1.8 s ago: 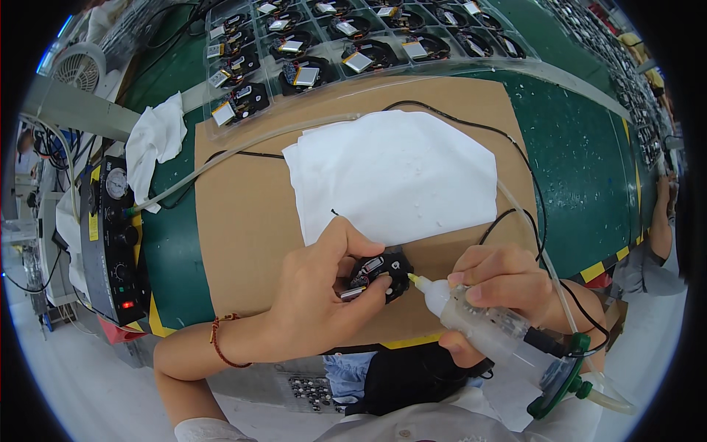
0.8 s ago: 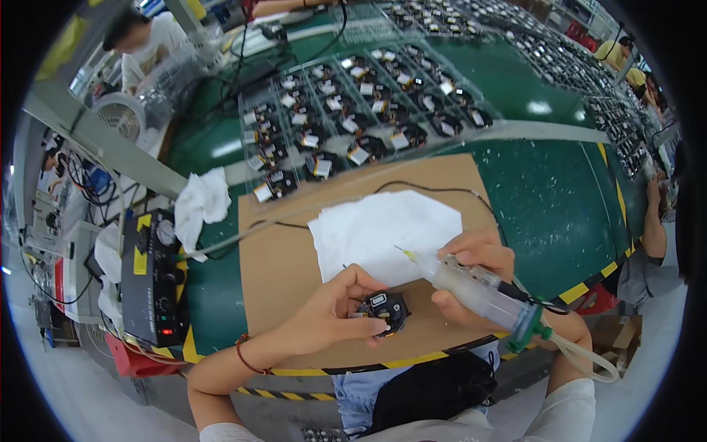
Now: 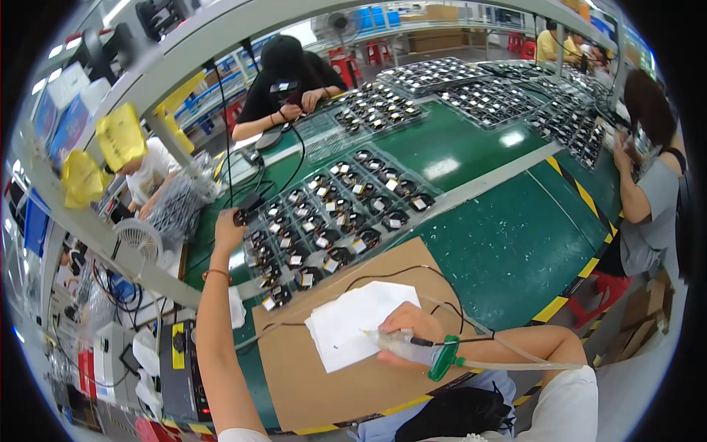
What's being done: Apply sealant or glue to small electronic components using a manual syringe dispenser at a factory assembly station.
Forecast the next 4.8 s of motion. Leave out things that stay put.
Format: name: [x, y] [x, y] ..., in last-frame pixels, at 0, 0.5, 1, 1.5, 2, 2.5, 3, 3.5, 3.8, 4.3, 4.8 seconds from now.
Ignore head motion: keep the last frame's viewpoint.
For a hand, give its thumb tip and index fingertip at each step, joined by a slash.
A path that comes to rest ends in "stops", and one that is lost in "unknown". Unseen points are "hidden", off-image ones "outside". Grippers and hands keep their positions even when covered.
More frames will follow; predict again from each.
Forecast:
clear glue syringe with green cap: [412, 349] [413, 356] [395, 355] [381, 326] [382, 314] [396, 335] [407, 350] [409, 359] [407, 367] [407, 368] [430, 328]
round black electronic component with battery: [241, 218] hidden hidden hidden hidden hidden [236, 240] [236, 240] [236, 240] [236, 240] hidden
round black electronic component with battery: [273, 209] [273, 209] [271, 223] [268, 251] [309, 372] [367, 344] [379, 352] [386, 362] [385, 366] [384, 374] [382, 376]
left hand: [245, 229]/[238, 211] [265, 215]/[260, 211] [261, 203]/[254, 203] [254, 239]/[260, 243] [299, 370]/[314, 350] [360, 345]/[372, 325] [377, 348]/[373, 333] [379, 367]/[384, 361] [382, 376]/[382, 368] [390, 389]/[381, 371] [390, 391]/[372, 361]
right hand: [378, 355]/[387, 330] [381, 365]/[387, 337] [374, 359]/[374, 335] [377, 316]/[375, 302] [380, 302]/[374, 294] [379, 313]/[369, 304] [379, 344]/[376, 326] [387, 351]/[373, 341] [388, 359]/[369, 349] [385, 357]/[375, 345] [409, 342]/[416, 300]

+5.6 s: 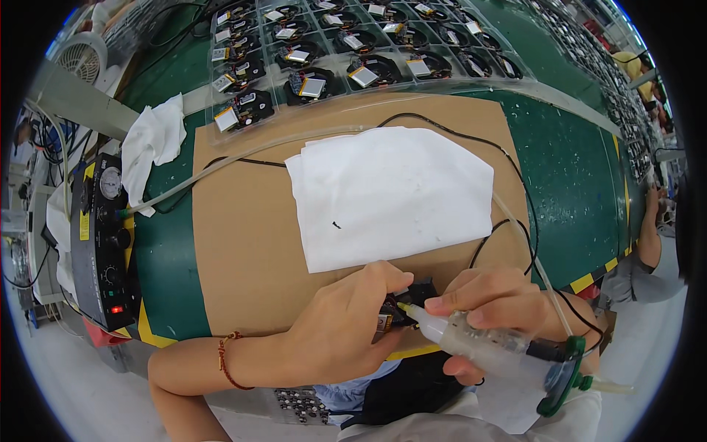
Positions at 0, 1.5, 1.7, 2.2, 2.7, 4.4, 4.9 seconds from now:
clear glue syringe with green cap: [497, 351] [491, 362] [492, 356] [469, 375] [471, 376] [474, 373] [477, 372]
left hand: [400, 326]/[402, 278] [408, 332]/[394, 270] [411, 329]/[394, 268] [409, 328]/[390, 265] [409, 328]/[388, 267] unknown
right hand: [443, 371]/[467, 321] [443, 378]/[476, 335] [443, 376]/[483, 327] [424, 372]/[466, 353] [425, 370]/[468, 357] [429, 377]/[471, 355] [429, 379]/[473, 354]

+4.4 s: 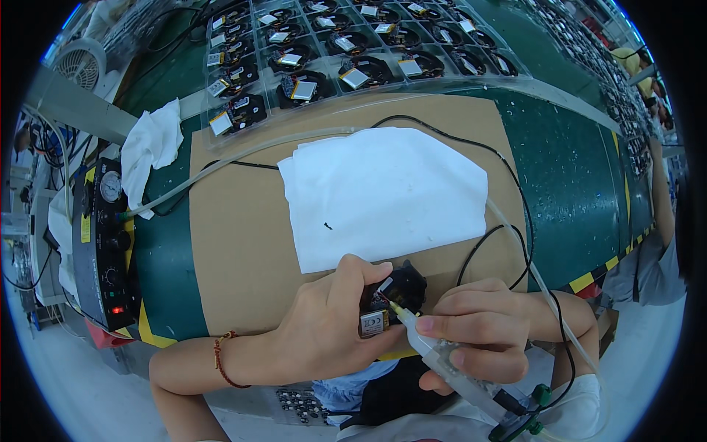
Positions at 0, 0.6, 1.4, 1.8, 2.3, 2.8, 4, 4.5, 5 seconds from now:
clear glue syringe with green cap: [464, 373] [467, 372] [475, 365] [479, 360] [483, 360] [486, 356] stops
right hand: [420, 377]/[460, 356] [420, 378]/[462, 355] [424, 371]/[466, 342] [429, 372]/[465, 335] [435, 372]/[470, 332] [439, 368]/[473, 326] [438, 365]/[479, 319] [438, 366]/[480, 320] [441, 370]/[473, 322]

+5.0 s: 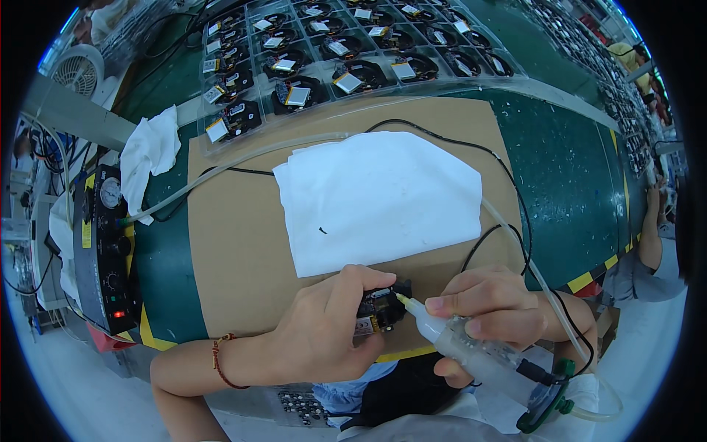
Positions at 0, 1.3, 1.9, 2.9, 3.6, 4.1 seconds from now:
clear glue syringe with green cap: [484, 356] [490, 343] [495, 343] [491, 362] [480, 362] [481, 362]
round black electronic component with battery: [382, 307] [384, 308] [382, 308] [375, 288] stops
left hand: [372, 326]/[384, 276] [374, 326]/[388, 279] [373, 326]/[387, 278] [378, 294]/[366, 265] stops
right hand: [435, 371]/[465, 324] [435, 369]/[465, 309] [439, 369]/[469, 309] [442, 386]/[466, 335] [427, 376]/[452, 332] [427, 379]/[454, 329]

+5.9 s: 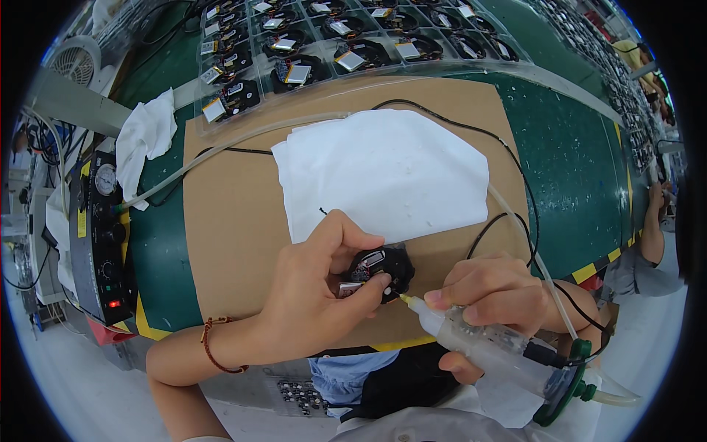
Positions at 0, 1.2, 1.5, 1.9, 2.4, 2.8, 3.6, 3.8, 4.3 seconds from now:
clear glue syringe with green cap: [493, 349] [512, 332] [496, 329] [496, 334] [496, 331] [498, 327] [500, 329] [499, 329] [535, 272]
right hand: [434, 364]/[466, 315] [449, 361]/[506, 294] [438, 344]/[466, 294] [436, 345]/[468, 295] [436, 345]/[468, 288] [439, 343]/[474, 283] [439, 342]/[470, 288] [438, 343]/[471, 287] [465, 286]/[532, 214]

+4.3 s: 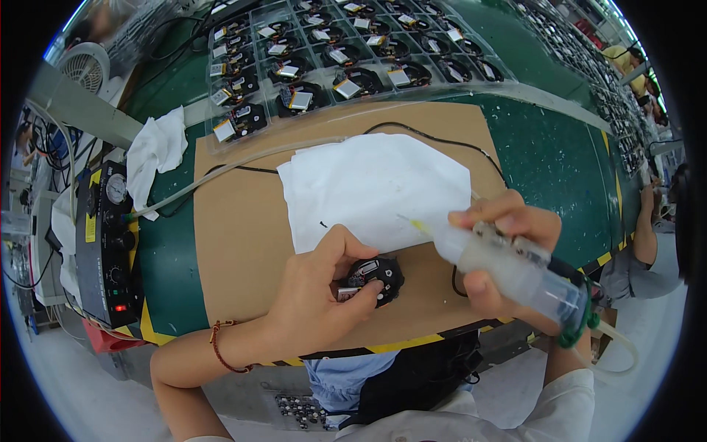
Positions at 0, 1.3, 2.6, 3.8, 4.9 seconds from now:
clear glue syringe with green cap: [511, 274] [473, 216] [505, 178] [493, 163] [521, 131]
round black electronic component with battery: [372, 281] [262, 28] [272, 14] stops
left hand: [375, 285]/[364, 259] [263, 37]/[257, 24] unknown
right hand: [450, 290]/[506, 223] [424, 225]/[448, 190] [467, 173]/[488, 151] [459, 158]/[478, 141] [495, 118]/[485, 127]

